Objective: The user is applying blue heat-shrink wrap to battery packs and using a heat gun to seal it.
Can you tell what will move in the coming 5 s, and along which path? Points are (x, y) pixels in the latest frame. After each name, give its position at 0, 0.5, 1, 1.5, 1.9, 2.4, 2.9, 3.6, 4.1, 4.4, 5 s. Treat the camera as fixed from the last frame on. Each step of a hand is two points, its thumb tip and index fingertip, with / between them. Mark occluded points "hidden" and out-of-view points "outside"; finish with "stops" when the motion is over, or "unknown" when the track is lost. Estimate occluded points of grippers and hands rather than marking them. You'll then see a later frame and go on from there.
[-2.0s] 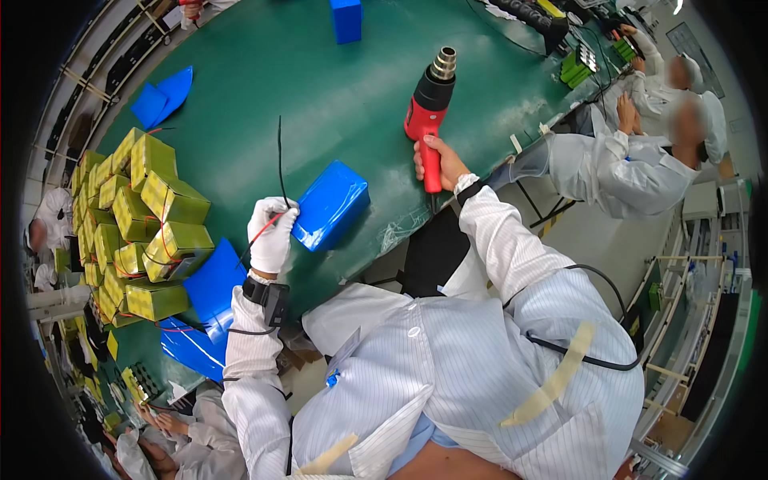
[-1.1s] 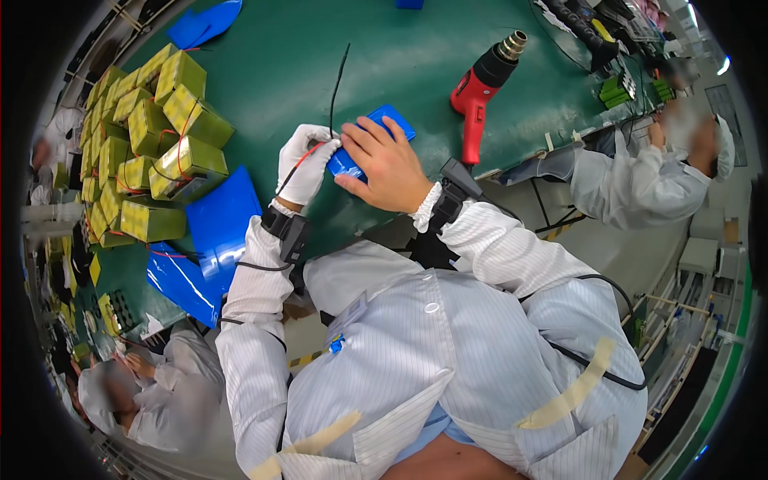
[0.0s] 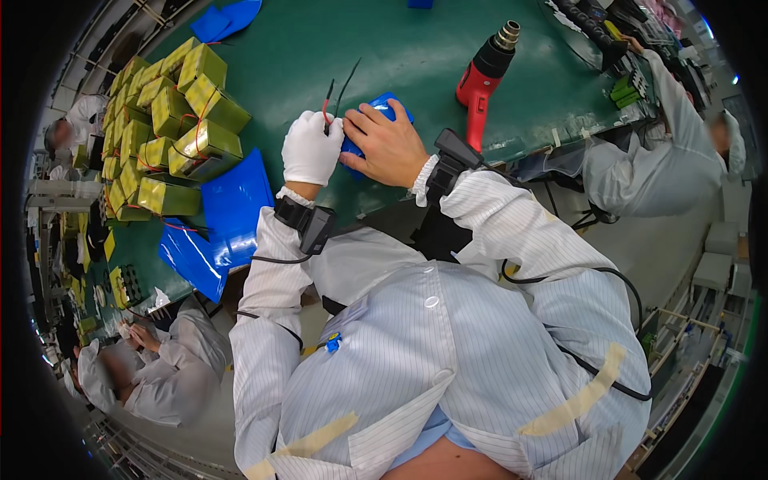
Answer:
red and black heat gun: (480, 82) (480, 82) (480, 82) (480, 82) (480, 82) (480, 82) (480, 82) (480, 82) (480, 82) (480, 82) (521, 83)
blue shrink-wrapped battery pack with wires: (376, 130) (373, 131) (366, 130) (375, 116) (390, 115) (392, 126) (391, 135) (374, 137) stops
left hand: (339, 121)/(330, 125) (333, 118)/(327, 121) (319, 135)/(329, 126) (348, 144)/(345, 98) (357, 129)/(398, 77) (393, 149)/(378, 101) (393, 148)/(381, 102) (339, 123)/(341, 100) (333, 125)/(340, 103) (338, 122)/(345, 106) (339, 122)/(344, 107)
right hand: (344, 155)/(349, 124) (345, 156)/(347, 122) (350, 170)/(390, 103) (370, 166)/(408, 109) (398, 141)/(403, 88) (399, 153)/(410, 101) (402, 142)/(404, 107) (401, 117)/(397, 112) (404, 115)/(399, 111) (446, 101)/(460, 87) (509, 107)/(502, 102)

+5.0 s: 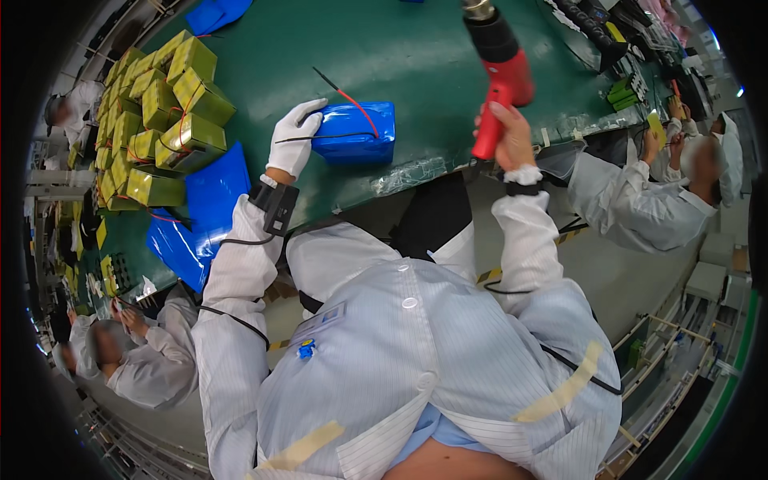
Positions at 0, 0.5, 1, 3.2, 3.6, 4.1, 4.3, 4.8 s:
red and black heat gun: (508, 79) (619, 162) (600, 214) hidden hidden hidden hidden hidden
left hand: (318, 116)/(324, 101) (337, 143)/(328, 112) (373, 123)/(374, 122) (382, 120)/(380, 115) (372, 132)/(378, 121) (362, 136)/(380, 135) (367, 135)/(381, 136) (370, 143)/(375, 130)
right hand: (493, 104)/(487, 99) (599, 224)/(584, 155) (581, 276)/(580, 231) unknown

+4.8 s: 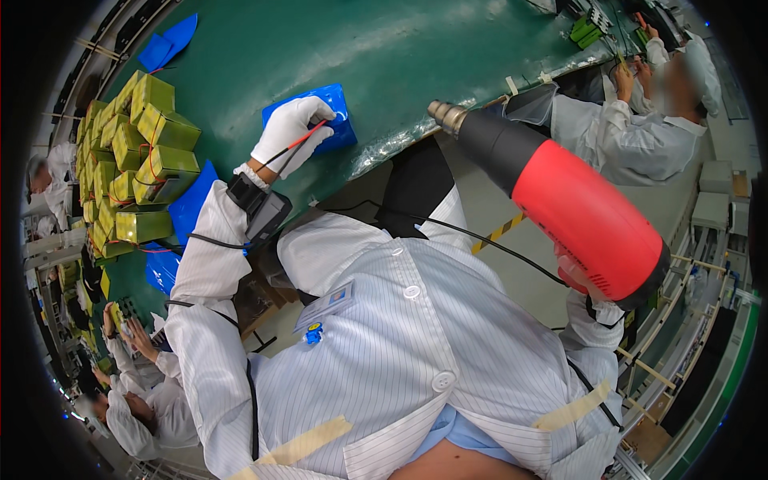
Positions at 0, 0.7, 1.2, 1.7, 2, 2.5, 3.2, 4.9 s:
red and black heat gun: hidden (564, 205) (602, 188) (587, 150) (572, 134) (584, 126) (548, 101) (545, 106)

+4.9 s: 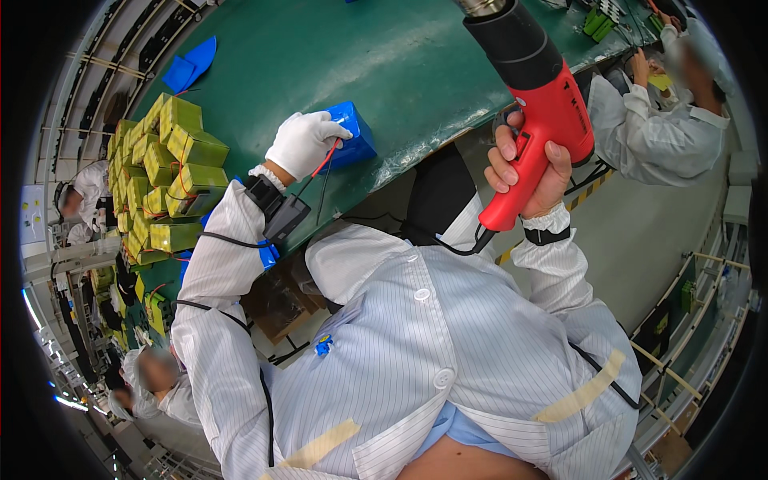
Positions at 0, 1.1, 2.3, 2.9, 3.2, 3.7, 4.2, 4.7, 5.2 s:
red and black heat gun: (548, 110) (538, 106) (526, 104) (525, 110) (523, 112) (590, 189) (506, 245) (515, 247) (517, 247)
left hand: (334, 139)/(346, 139) (339, 147)/(333, 111) (346, 177)/(332, 142) (359, 151)/(343, 142) (356, 137)/(345, 137) (332, 117)/(335, 117) (328, 114)/(327, 114) (337, 120)/(333, 121) (336, 127)/(334, 125)
right hand: (556, 144)/(514, 117) (552, 139)/(505, 113) (542, 147)/(494, 116) (537, 156)/(489, 123) (536, 162)/(485, 128) (579, 262)/(555, 199) (550, 287)/(542, 228) (543, 280)/(542, 230) (545, 273)/(549, 228)

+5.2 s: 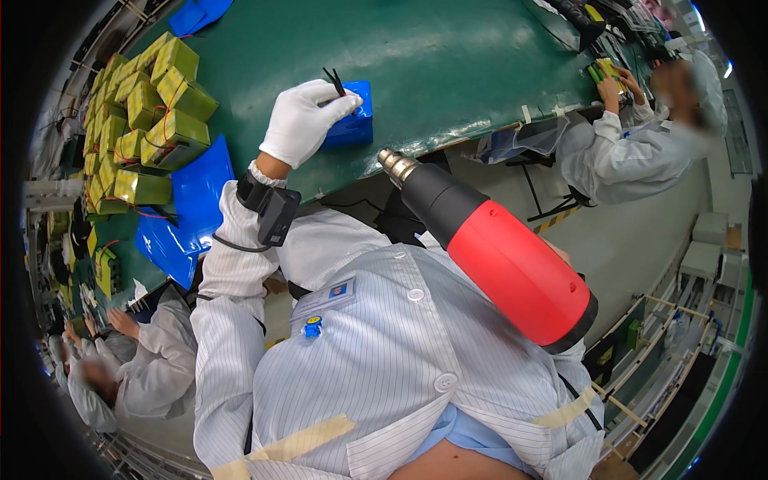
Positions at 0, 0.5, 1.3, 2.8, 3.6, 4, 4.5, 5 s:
red and black heat gun: (502, 252) (509, 253) (552, 123) (599, 91) (497, 85) (475, 70) (460, 78) (448, 64)
left hand: (353, 102)/(348, 100) (341, 120)/(357, 111) (347, 122)/(354, 117) (342, 138)/(349, 107) stops
right hand: (526, 279)/(534, 239) (527, 275)/(538, 241) (557, 195)/(545, 160) (621, 137)/(567, 100) (506, 108)/(476, 129) (490, 95)/(462, 116) (450, 106)/(442, 118) (446, 81)/(429, 101)

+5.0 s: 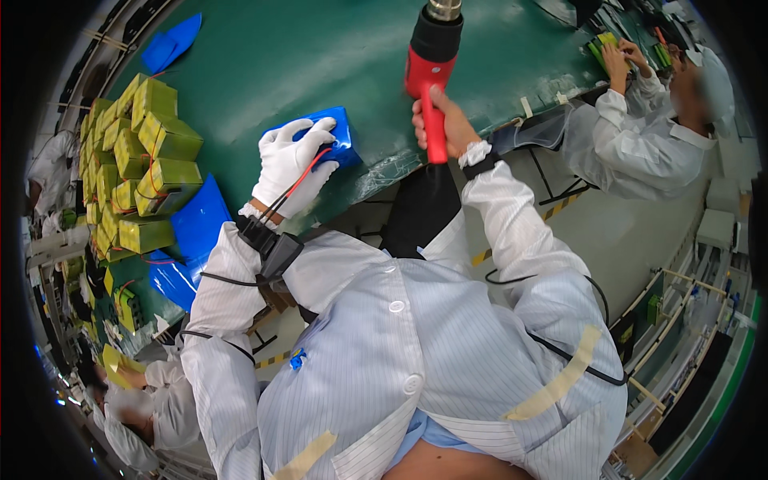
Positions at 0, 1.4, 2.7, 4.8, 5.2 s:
red and black heat gun: (430, 74) (413, 52) (413, 52) (431, 41) (445, 29)
blue shrink-wrapped battery pack with wires: (317, 142) (311, 146) (317, 146) (375, 1) outside
left hand: (327, 165)/(328, 138) (362, 190)/(347, 143) (320, 143)/(303, 110) (384, 13)/outside outside
right hand: (433, 87)/(418, 111) (345, 158)/(347, 152) (352, 138)/(352, 124) (427, 110)/(451, 85) (445, 105)/(464, 81)

